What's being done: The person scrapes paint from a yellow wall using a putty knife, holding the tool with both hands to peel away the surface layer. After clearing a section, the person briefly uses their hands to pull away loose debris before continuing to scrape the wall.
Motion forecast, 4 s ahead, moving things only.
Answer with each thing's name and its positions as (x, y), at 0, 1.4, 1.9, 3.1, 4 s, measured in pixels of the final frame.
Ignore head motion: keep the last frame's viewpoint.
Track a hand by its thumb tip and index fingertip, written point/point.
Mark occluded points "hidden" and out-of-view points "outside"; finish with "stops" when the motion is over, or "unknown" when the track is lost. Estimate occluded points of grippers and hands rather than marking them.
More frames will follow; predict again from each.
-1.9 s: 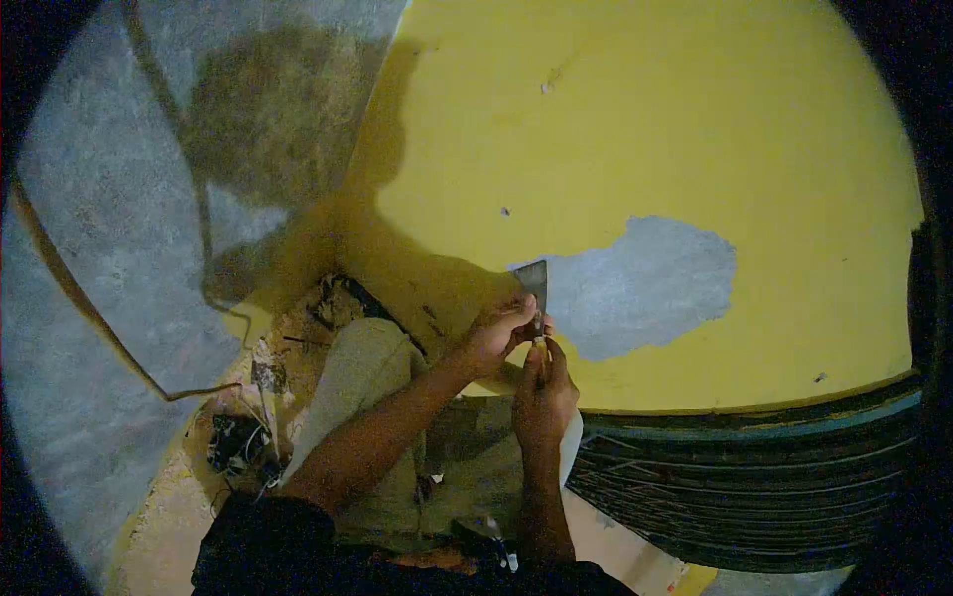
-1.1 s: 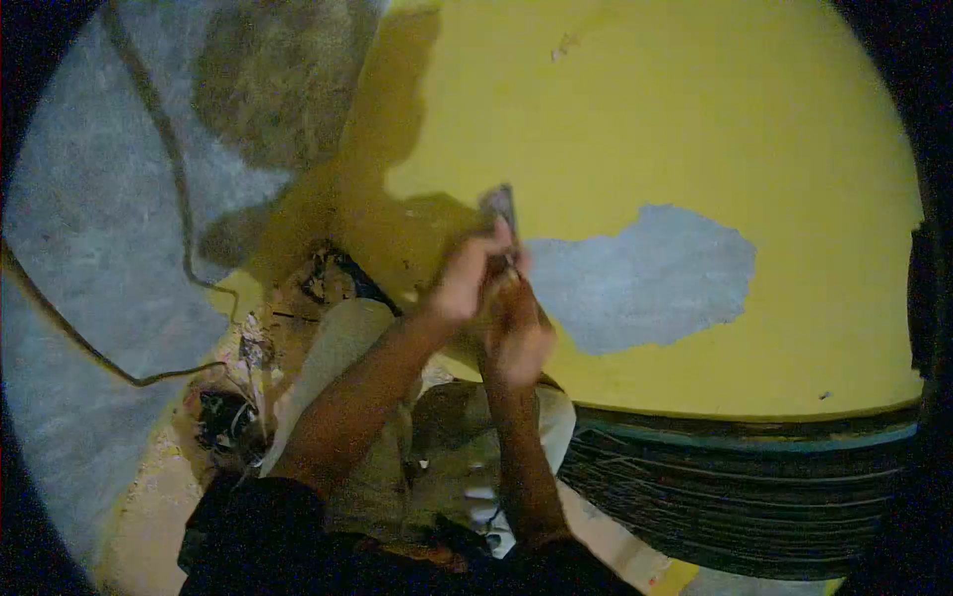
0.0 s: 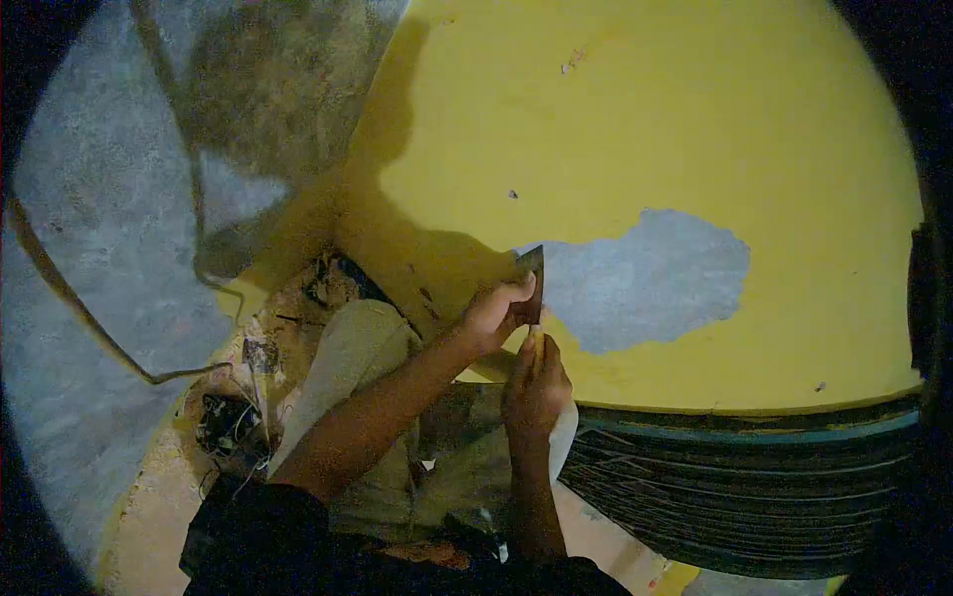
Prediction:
left hand: (533, 278)/(541, 294) (540, 275)/(542, 292) (540, 271)/(541, 289) (523, 262)/(525, 294) (530, 264)/(538, 285)
right hand: (530, 343)/(541, 337) (532, 340)/(540, 337) (535, 335)/(541, 334) (515, 319)/(520, 323) (525, 329)/(530, 334)

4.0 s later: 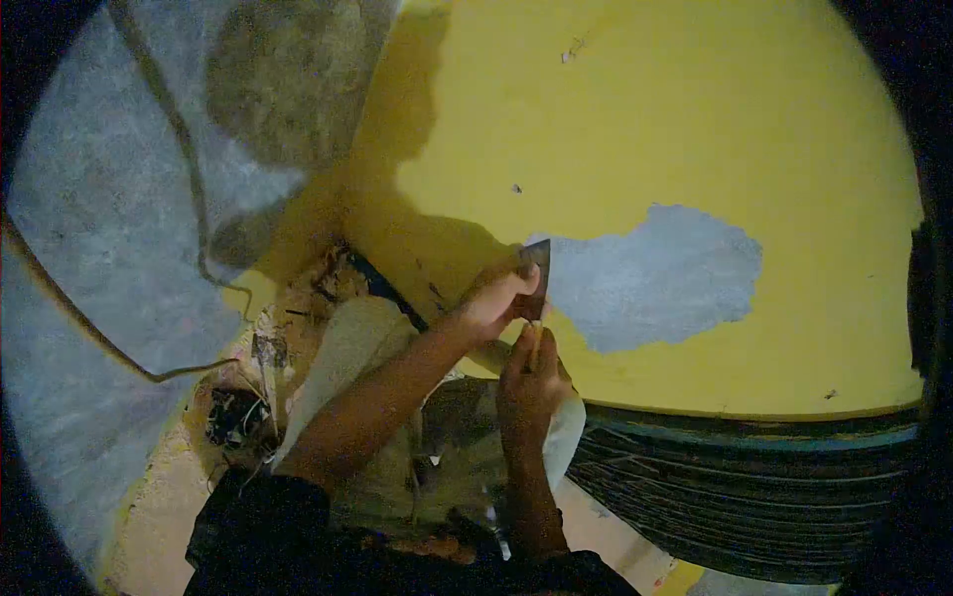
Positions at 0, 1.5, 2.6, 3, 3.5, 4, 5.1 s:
metal putty knife with yellow handle: (535, 301) (550, 305) (549, 271) (556, 310) (548, 298) (550, 295) (596, 308)
left hand: (534, 260)/(542, 281) (558, 274)/(555, 296) (557, 243)/(554, 261) (563, 276)/(558, 295) (557, 266)/(555, 285) (561, 258)/(558, 276) (599, 270)/(598, 287)
right hand: (527, 327)/(532, 333) (546, 332)/(547, 335) (544, 301)/(541, 306) (550, 330)/(549, 330) (542, 322)/(544, 325) (548, 321)/(544, 325) (599, 339)/(595, 347)

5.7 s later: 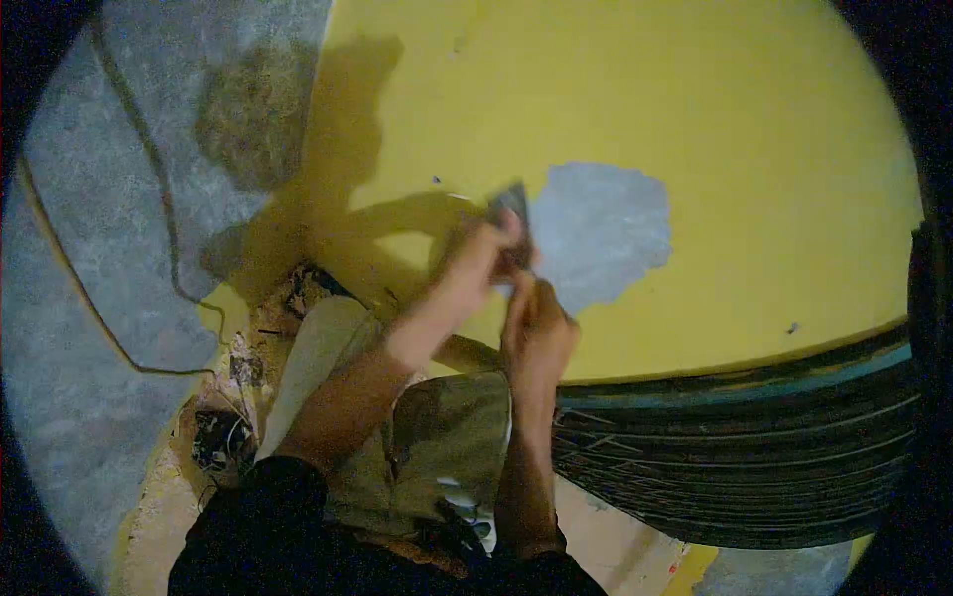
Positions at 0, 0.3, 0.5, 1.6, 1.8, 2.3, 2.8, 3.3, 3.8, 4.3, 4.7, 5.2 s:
metal putty knife with yellow handle: (520, 250) (523, 260) (538, 268) (553, 265) (558, 260) (527, 243) (526, 206) (531, 274) (491, 224) (499, 279) (474, 234) (472, 270)
left hand: (510, 214)/(514, 229) (517, 218)/(523, 238) (537, 222)/(542, 243) (545, 218)/(557, 242) (547, 221)/(559, 234) (517, 211)/(530, 231) (509, 171)/(531, 198) (522, 233)/(532, 250) (481, 199)/(489, 208) (495, 243)/(502, 255) (471, 218)/(479, 226) (465, 240)/(474, 257)
right hand: (524, 273)/(525, 283) (523, 288)/(522, 307) (541, 296)/(538, 318) (561, 294)/(559, 319) (569, 287)/(567, 318) (530, 271)/(530, 293) (537, 242)/(546, 268) (531, 302)/(530, 324) (493, 254)/(499, 275) (499, 303)/(503, 317) (484, 263)/(489, 281) (508, 301)/(501, 300)

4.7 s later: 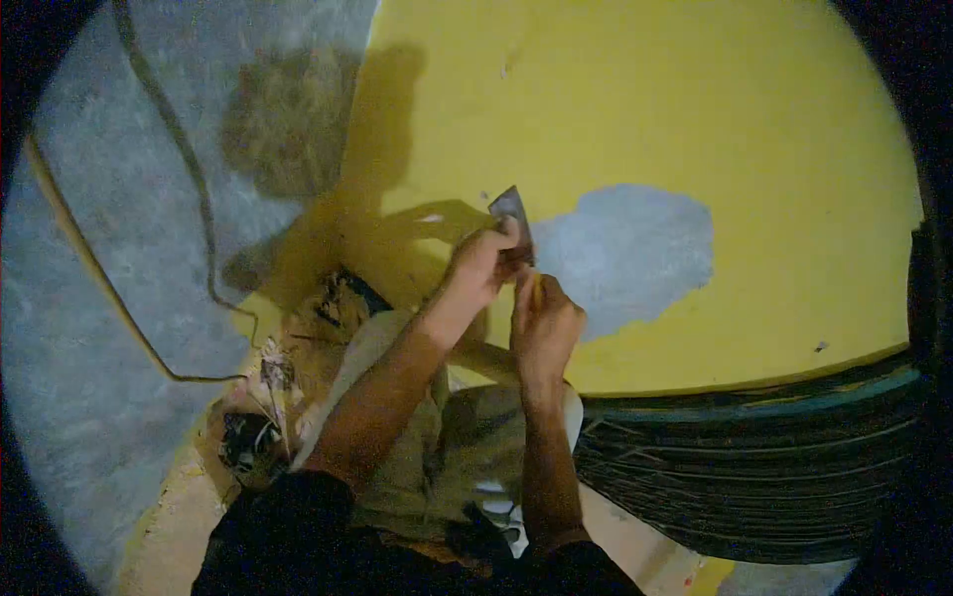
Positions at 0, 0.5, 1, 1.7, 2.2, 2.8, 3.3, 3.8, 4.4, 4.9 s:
metal putty knife with yellow handle: (521, 250) (520, 286) (533, 310) (503, 295) (475, 288) (509, 291) (467, 273) (506, 296) stops
left hand: (518, 235)/(524, 242) (511, 256)/(519, 273) (527, 278)/(531, 303) (511, 272)/(509, 292) (488, 260)/(487, 286) (511, 267)/(520, 274) (463, 247)/(470, 272) (497, 266)/(510, 292) stops
right hand: (533, 281)/(537, 298) (556, 318)/(547, 316) (545, 335)/(545, 339) (501, 316)/(503, 328) (458, 307)/(464, 316) (510, 315)/(514, 322) (462, 293)/(468, 304) (503, 320)/(510, 327) (497, 310)/(499, 319) (504, 307)/(506, 317)

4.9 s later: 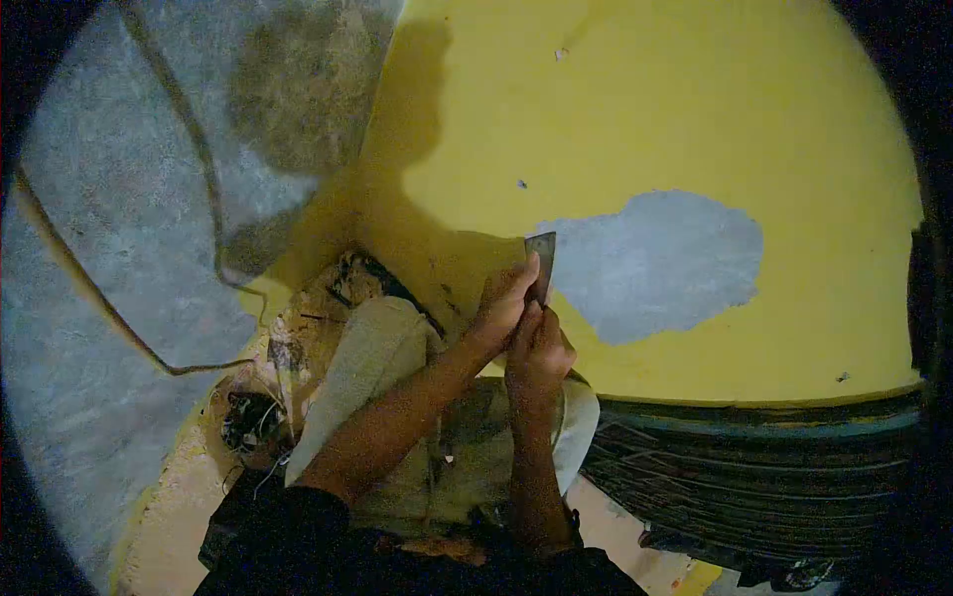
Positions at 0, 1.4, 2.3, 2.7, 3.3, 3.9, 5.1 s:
metal putty knife with yellow handle: (539, 289) (544, 280) (539, 281) (525, 275) (516, 250) (542, 287) (532, 286)
left hand: (532, 260)/(539, 290) (533, 248)/(549, 282) (530, 250)/(546, 284) (516, 247)/(530, 276) (508, 224)/(523, 251) (537, 255)/(547, 282) (530, 255)/(532, 284)
right hand: (537, 308)/(536, 317) (539, 296)/(543, 308) (531, 298)/(534, 308) (516, 292)/(520, 293) (515, 271)/(520, 275) (537, 307)/(542, 309) (529, 310)/(533, 309)

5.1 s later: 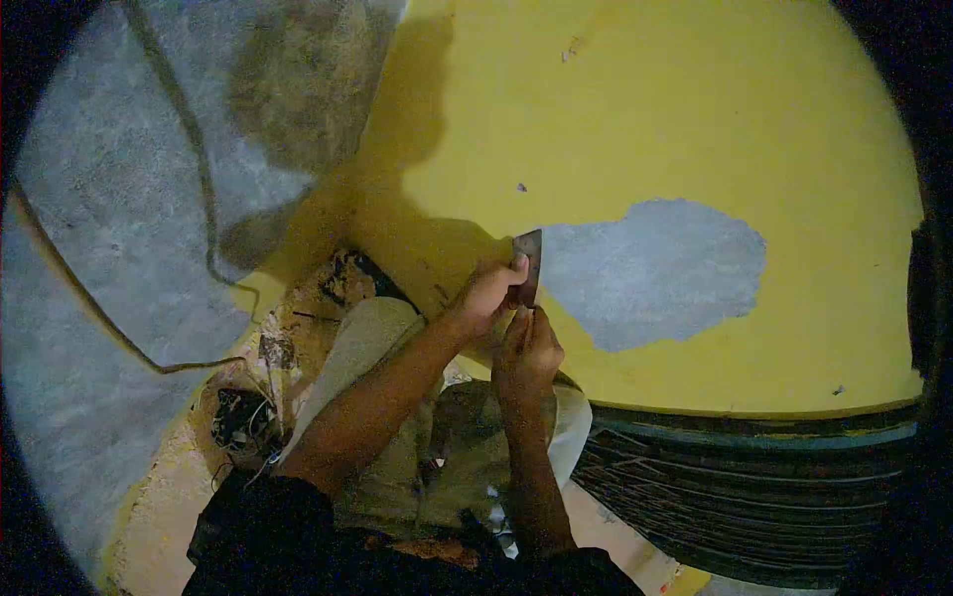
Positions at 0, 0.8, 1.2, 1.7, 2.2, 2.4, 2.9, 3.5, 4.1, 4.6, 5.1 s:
metal putty knife with yellow handle: (527, 289) (521, 282) (532, 286) (489, 251) (528, 289) (526, 289) (469, 227) (526, 285) (488, 200) (552, 295) (542, 303)
left hand: (525, 257)/(526, 287) (518, 251)/(522, 279) (532, 255)/(532, 283) (480, 221)/(497, 245) (530, 257)/(532, 286) (531, 257)/(534, 284) (463, 206)/(477, 227) (525, 251)/(528, 275) (498, 213)/(506, 234) (498, 236)/(494, 237) (543, 278)/(533, 279)
right hand: (523, 313)/(527, 312) (517, 301)/(519, 307) (534, 305)/(530, 316) (483, 271)/(488, 277) (524, 309)/(529, 310) (524, 307)/(530, 306) (467, 246)/(475, 252) (520, 299)/(521, 306) (493, 242)/(493, 254) (545, 321)/(551, 311) (527, 330)/(548, 324)

